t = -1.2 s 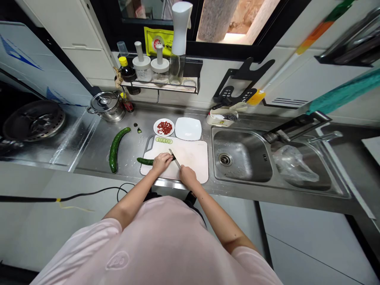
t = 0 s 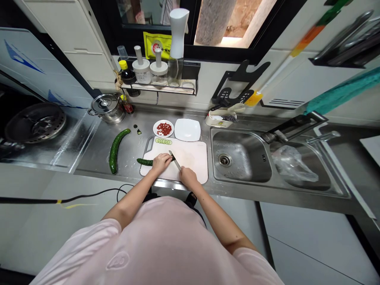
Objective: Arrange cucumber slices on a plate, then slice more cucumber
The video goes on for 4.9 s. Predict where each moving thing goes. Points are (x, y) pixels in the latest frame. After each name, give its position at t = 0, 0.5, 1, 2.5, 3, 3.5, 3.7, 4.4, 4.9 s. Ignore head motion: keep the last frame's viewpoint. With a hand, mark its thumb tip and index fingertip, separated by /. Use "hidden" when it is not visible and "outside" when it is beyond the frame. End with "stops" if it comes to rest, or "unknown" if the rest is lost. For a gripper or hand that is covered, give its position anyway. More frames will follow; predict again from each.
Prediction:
kitchen knife with black handle: (177, 163) (185, 164) (189, 163) (191, 164) (190, 164) (189, 160) (190, 158) (180, 161) (179, 162)
thin cucumber slice: hidden hidden (170, 149) hidden (138, 131) stops
left hand: (171, 159)/(173, 158) (171, 157)/(172, 156) (170, 150)/(170, 147) unknown
right hand: (182, 171)/(182, 172) (191, 170)/(190, 170) (195, 169)/(195, 161) (197, 170)/(197, 162) (197, 170)/(196, 163) (196, 166)/(195, 163) (194, 166)/(192, 165) (185, 167)/(186, 169) (184, 169)/(184, 170)

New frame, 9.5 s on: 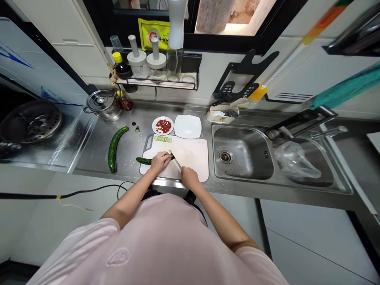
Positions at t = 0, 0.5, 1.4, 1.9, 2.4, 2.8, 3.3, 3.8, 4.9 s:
kitchen knife with black handle: (178, 162) (176, 161) (178, 164) (174, 157) (172, 155) (177, 161) (172, 154) (176, 160) (184, 165)
right hand: (184, 172)/(183, 173) (183, 170)/(181, 170) (184, 173)/(183, 173) (180, 166)/(179, 167) (179, 164)/(177, 164) (183, 171)/(182, 171) (179, 164)/(177, 163) (182, 169)/(181, 169) (187, 174)/(189, 163)

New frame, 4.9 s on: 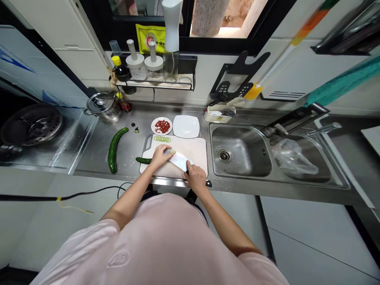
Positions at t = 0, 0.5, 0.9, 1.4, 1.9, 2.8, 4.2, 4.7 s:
kitchen knife with black handle: (183, 164) (188, 161) (188, 161) (188, 162) (188, 158) (178, 161) (178, 162) (176, 159)
thin cucumber slice: (170, 151) (138, 132) stops
left hand: (173, 153)/(171, 149) (142, 135)/(141, 136) (137, 134)/(135, 134) (137, 133)/(135, 133) (142, 131)/(140, 131) (170, 158)/(171, 156) stops
right hand: (186, 172)/(188, 161) (190, 171)/(193, 161) (191, 170)/(193, 161) (191, 171)/(193, 162) (192, 168)/(192, 164) (183, 167)/(183, 168) (184, 169)/(183, 171) (181, 167)/(180, 168)

